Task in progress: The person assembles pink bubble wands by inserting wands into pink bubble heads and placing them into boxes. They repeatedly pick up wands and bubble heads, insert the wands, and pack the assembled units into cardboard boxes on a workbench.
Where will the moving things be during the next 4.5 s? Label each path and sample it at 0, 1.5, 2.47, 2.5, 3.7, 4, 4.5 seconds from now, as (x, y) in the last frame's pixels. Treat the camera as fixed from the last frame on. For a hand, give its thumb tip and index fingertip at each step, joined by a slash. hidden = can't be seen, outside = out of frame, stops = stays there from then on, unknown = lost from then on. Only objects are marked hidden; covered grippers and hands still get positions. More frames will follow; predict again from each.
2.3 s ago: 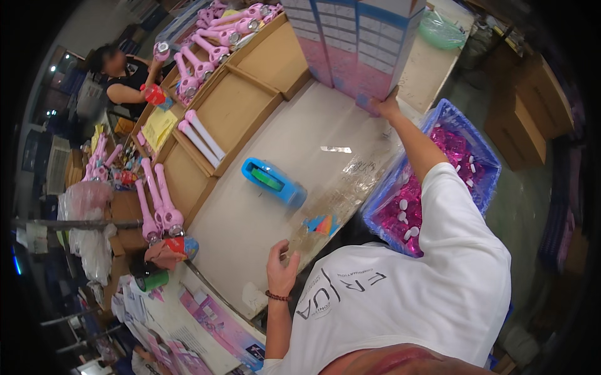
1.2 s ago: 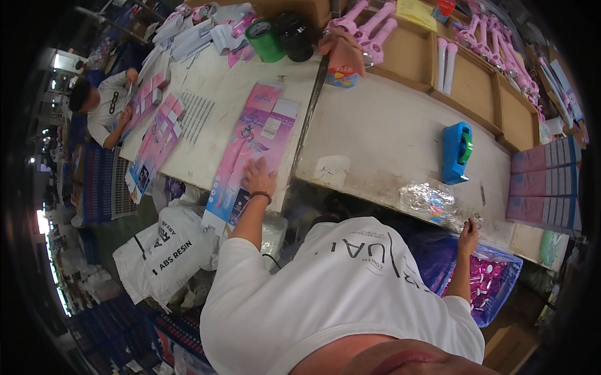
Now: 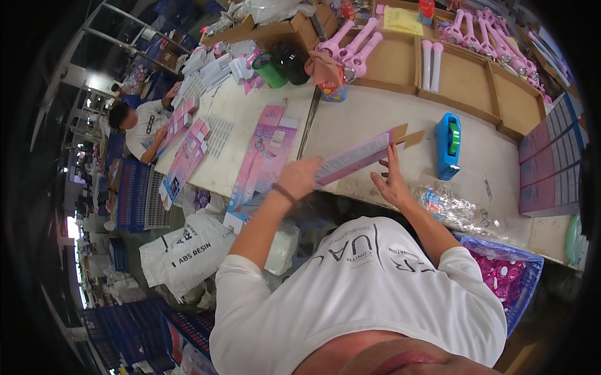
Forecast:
pink and blue product box: (352, 159) (347, 184) (343, 197) (344, 197) (366, 204) (343, 199) (326, 194)
left hand: (318, 170)/(321, 162) (363, 186)/(368, 139) (371, 167)/(360, 135) (372, 169)/(361, 137) (366, 207)/(367, 170) (351, 210)/(345, 179) (338, 212)/(327, 184)
right hand: (375, 176)/(391, 147) (393, 153)/(396, 133) (388, 176)/(384, 153) (386, 182)/(383, 156) (453, 178)/(449, 181) (426, 180)/(424, 183) (352, 190)/(358, 203)

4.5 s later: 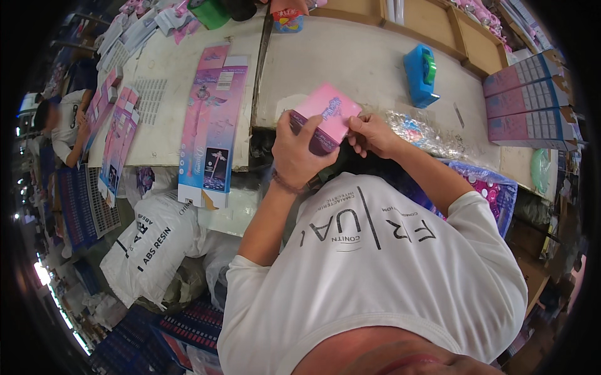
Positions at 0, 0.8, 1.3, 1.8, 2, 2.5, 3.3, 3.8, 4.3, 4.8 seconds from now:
pink and blue product box: (321, 127) (302, 89) (217, 106) (215, 122) (230, 97) (303, 56) (349, 70) (468, 104) (473, 102) (442, 113)
pink bubble wand: outside outside outside outside outside (491, 22) (522, 52) hidden hidden (523, 136)
left hand: (331, 148)/(317, 115) (280, 138)/(255, 88) (269, 134)/(242, 122) (277, 142)/(264, 132) (273, 135)/(258, 118) (292, 123)/(261, 81) (312, 118)/(292, 67) (452, 124)/(449, 26) (469, 132)/(467, 71) (435, 170)/(446, 114)
right hand: (343, 120)/(348, 135) (334, 102)/(301, 70) outside outside outside unknown

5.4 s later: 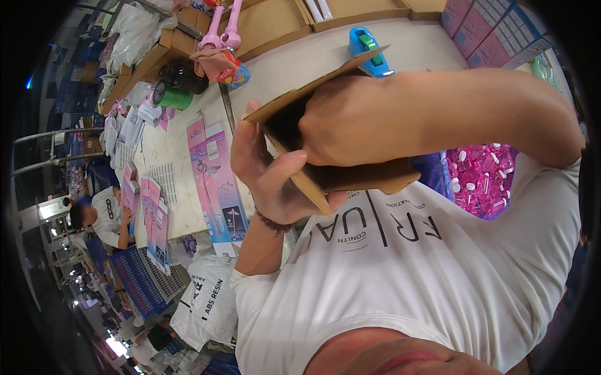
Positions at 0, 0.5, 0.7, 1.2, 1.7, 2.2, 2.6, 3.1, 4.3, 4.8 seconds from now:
pink and blue product box: (315, 145) (335, 138) (354, 129) (354, 104) (383, 119) (368, 121) (334, 118) (375, 131) (358, 101) (344, 119)
pink bubble wand: hidden hidden hidden (380, 106) (396, 113) (378, 118) hidden hidden (378, 102) (351, 116)
pink bottle with white cap: hidden hidden hidden hidden hidden (504, 100) (389, 127) hidden (345, 118) (309, 133)
left hand: (352, 192)/(302, 152) (360, 188)/(316, 151) (366, 183)/(324, 140) (356, 171)/(288, 117) (385, 175)/(351, 130) (373, 174)/(334, 130) (370, 169)/(304, 117) (411, 190)/(408, 147) (364, 166)/(309, 106) (353, 176)/(302, 125)
right hand: (343, 144)/(343, 135) (370, 155)/(356, 146) (383, 142)/(377, 130) (460, 154)/(465, 150) (452, 156)/(455, 148) (526, 109)/(493, 55) (417, 162)/(365, 81) (382, 149)/(380, 138) (472, 151)/(482, 139) (541, 98)/(492, 31)

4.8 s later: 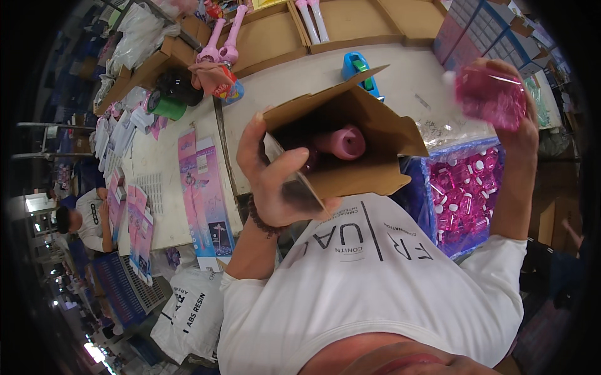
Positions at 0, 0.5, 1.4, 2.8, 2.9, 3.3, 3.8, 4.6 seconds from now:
pink and blue product box: (338, 145) (283, 166) (238, 111) (257, 126) (253, 130) (245, 160) (258, 194) (261, 145)
pink bubble wand: (345, 143) (323, 136) (285, 124) hidden hidden hidden (294, 177) hidden
pink bottle with white cap: (486, 96) (325, 158) (252, 135) (245, 154) (244, 146) (255, 167) (264, 183) hidden
white tube with pink cap: (318, 20) (318, 20) (318, 20) (414, 70) (433, 91) (435, 59) (393, 126) hidden
left hand: (343, 198)/(300, 150) (343, 208)/(292, 156) (252, 199)/(215, 142) (194, 173)/(180, 129) (200, 174)/(183, 129) (221, 198)/(195, 148) (292, 223)/(253, 179) (303, 195)/(270, 149)
right hand: (522, 125)/(481, 63) (329, 173)/(319, 153) outside (389, 25)/outside (423, 32)/(458, 8) unknown

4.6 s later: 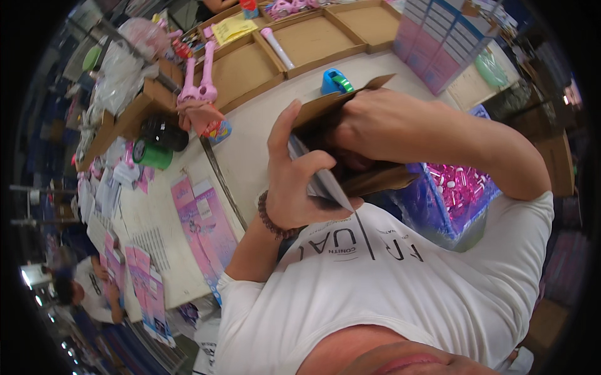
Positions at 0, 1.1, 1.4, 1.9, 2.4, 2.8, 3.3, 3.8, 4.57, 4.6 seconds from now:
pink and blue product box: (338, 150) (430, 61) (481, 87) (470, 71) (469, 72) stops
pink and blue product box: (205, 230) (205, 230) (205, 230) (205, 230) (205, 230) (209, 251) (208, 258) (281, 201) stops
left hand: (356, 197)/(330, 158) (479, 112)/(464, 44) (424, 96)/(422, 60) (353, 152)/(337, 137) (269, 224)/(242, 220) (263, 275)/(236, 265) (245, 284)/(229, 275) (241, 262)/(243, 247) (316, 194)/(284, 171) (315, 191)/(284, 169)
right hand: (367, 154)/(367, 148) (415, 125)/(464, 75) (499, 90)/(527, 81) (488, 72)/(503, 68) (453, 91)/(458, 85) (332, 180)/(325, 174) (315, 205)/(308, 199) (324, 174)/(315, 149) (323, 156)/(333, 155) (323, 156)/(332, 155)

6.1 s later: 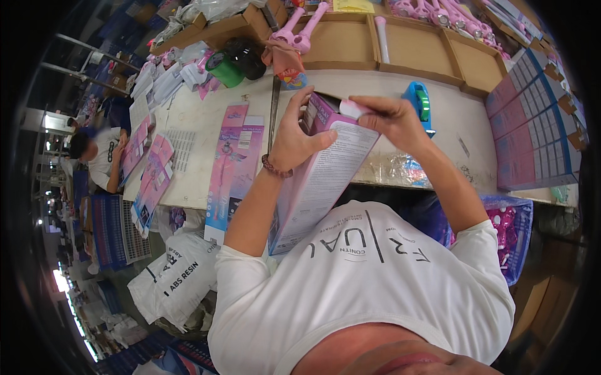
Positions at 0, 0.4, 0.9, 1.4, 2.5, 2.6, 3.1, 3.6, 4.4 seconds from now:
pink and blue product box: (319, 173) (333, 178) (344, 176) (348, 186) (332, 176) (325, 166) (230, 158) (283, 154) (277, 85)
left hand: (335, 137)/(311, 90) (344, 143)/(320, 97) (336, 167)/(316, 113) (338, 187)/(327, 137) (340, 194)/(326, 166) (335, 186)/(313, 157) (172, 165)/(161, 140) (324, 167)/(300, 121) (294, 147)/(280, 124)
right hand: (360, 118)/(350, 102) (376, 128)/(361, 116) (430, 116)/(436, 113) (423, 126)/(423, 127) (343, 174)/(352, 184) (339, 177)/(348, 181) (342, 169)/(327, 118) (350, 139)/(315, 121) (385, 43)/(389, 42)

